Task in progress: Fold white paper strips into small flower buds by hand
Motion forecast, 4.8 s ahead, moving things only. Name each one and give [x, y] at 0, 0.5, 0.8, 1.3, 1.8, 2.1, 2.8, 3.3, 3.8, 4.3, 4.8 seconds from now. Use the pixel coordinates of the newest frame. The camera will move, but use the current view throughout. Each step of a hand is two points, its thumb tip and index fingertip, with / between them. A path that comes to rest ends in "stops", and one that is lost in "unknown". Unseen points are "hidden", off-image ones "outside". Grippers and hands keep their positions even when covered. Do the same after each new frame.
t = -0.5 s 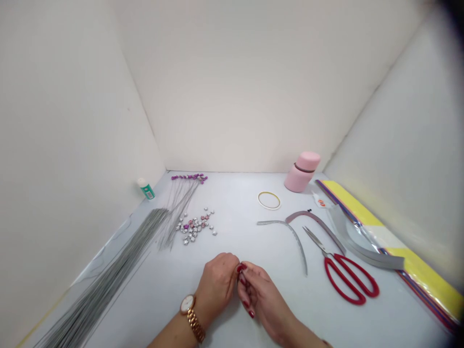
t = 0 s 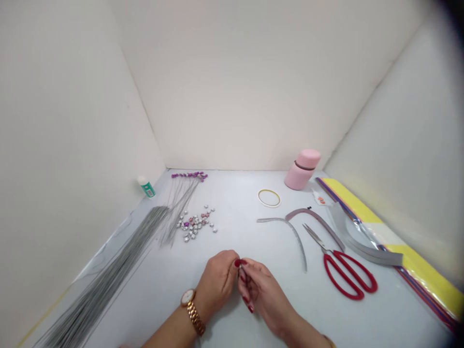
small silvery-white paper bud: [241, 269] [238, 265] [238, 264] [239, 263] [239, 261] stops
right hand: [242, 259]/[244, 279] [241, 266]/[239, 279] [242, 263]/[240, 280] [240, 266]/[240, 278] [244, 262]/[239, 268] [242, 265]/[239, 269] [244, 261]/[240, 276] [241, 259]/[242, 277] [244, 262]/[242, 276] [245, 262]/[242, 268] [245, 266]/[240, 271]

